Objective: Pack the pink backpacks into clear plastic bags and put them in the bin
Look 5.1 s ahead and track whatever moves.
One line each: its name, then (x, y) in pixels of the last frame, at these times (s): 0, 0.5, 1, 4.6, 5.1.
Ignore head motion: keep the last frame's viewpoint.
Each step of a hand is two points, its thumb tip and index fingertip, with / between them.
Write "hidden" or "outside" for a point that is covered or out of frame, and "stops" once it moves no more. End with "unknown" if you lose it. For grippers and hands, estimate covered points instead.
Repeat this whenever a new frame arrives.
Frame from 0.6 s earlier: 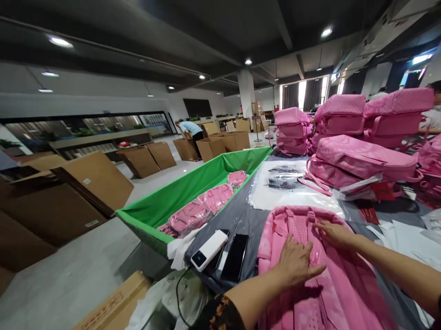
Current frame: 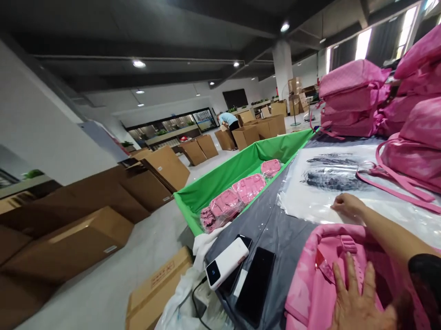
pink backpack: (358, 307) (383, 312) outside hidden outside
clear plastic bag: (334, 179) (333, 177) (344, 223) hidden outside
left hand: outside/(385, 279) outside/(395, 280) (370, 259)/(372, 284) unknown
right hand: (330, 206)/(336, 208) (355, 177)/(364, 183) (376, 266)/(391, 283) unknown

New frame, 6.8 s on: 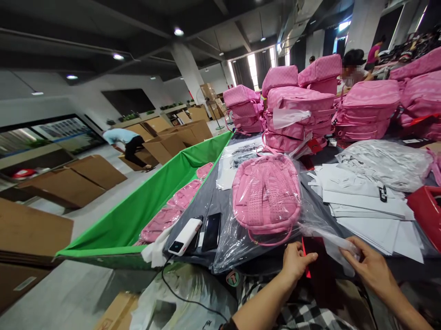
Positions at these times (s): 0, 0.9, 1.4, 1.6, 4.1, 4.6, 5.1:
clear plastic bag: (266, 207) (266, 207) (266, 207) (266, 207) (276, 209) (280, 210) (274, 208)
left hand: (319, 254)/(311, 250) (326, 256)/(325, 257) (325, 270)/(318, 267) (319, 277)/(318, 274) (223, 257)/(226, 267) (227, 278)/(224, 269) (221, 261)/(229, 265)
right hand: (341, 247)/(343, 247) (341, 282)/(332, 265) (346, 307)/(331, 292) (346, 282)/(339, 266) unknown

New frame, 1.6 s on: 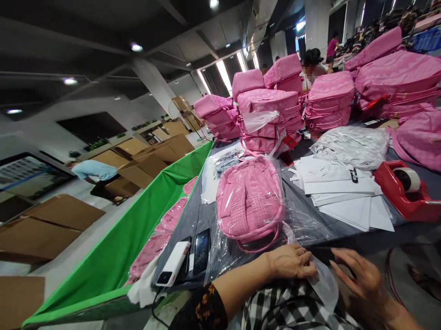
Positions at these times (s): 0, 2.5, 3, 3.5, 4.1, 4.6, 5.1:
clear plastic bag: (250, 211) (261, 213) (266, 212) (257, 212) (259, 210) stops
left hand: (310, 270)/(309, 266) (213, 276)/(219, 284) (223, 296)/(218, 287) (210, 281)/(222, 282) (270, 251)/(258, 246) (264, 252)/(257, 249) (256, 245)/(256, 244)

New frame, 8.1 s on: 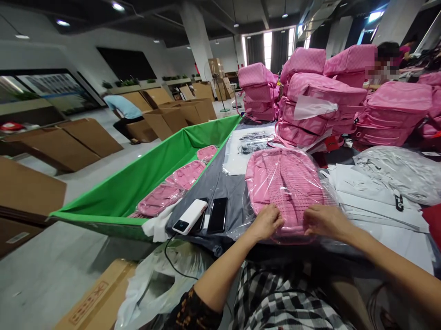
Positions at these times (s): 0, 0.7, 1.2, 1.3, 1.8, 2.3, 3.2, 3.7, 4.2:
pink backpack: (286, 191) (286, 191) (278, 189) (277, 188) (281, 190) (287, 189) (288, 192) (295, 196) (281, 195)
left hand: (282, 220)/(280, 224) (263, 219)/(260, 219) (262, 217)/(257, 218) (262, 217)/(258, 218) (262, 219)/(260, 220) (264, 219)/(260, 220) (256, 188)/(253, 194) (270, 200)/(263, 183) (253, 227)/(250, 219)

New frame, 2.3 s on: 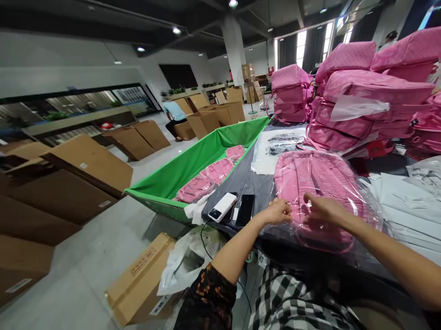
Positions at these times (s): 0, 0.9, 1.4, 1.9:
pink backpack: (318, 194) (318, 198) (328, 202) (313, 198)
left hand: (291, 221)/(287, 221) (285, 189)/(281, 195) (301, 203)/(292, 185) (282, 226)/(278, 218)

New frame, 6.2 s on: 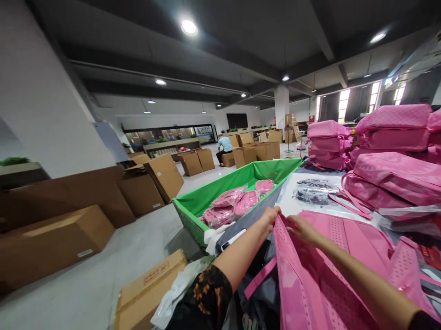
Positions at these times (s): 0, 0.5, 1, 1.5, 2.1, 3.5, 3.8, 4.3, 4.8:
pink backpack: (338, 280) (332, 265) (334, 267) (344, 281) (338, 280) (343, 293) (346, 290) (342, 288) (344, 296)
left hand: (280, 205)/(280, 208) (276, 209)/(278, 216) (293, 198)/(283, 203) (320, 215)/(312, 219) (381, 259)/(385, 256) (406, 244)/(402, 243) (420, 256)/(407, 255) (419, 254)/(405, 265) outside
right hand: (288, 227)/(285, 224) (285, 223)/(286, 234) (299, 210)/(299, 207) unknown

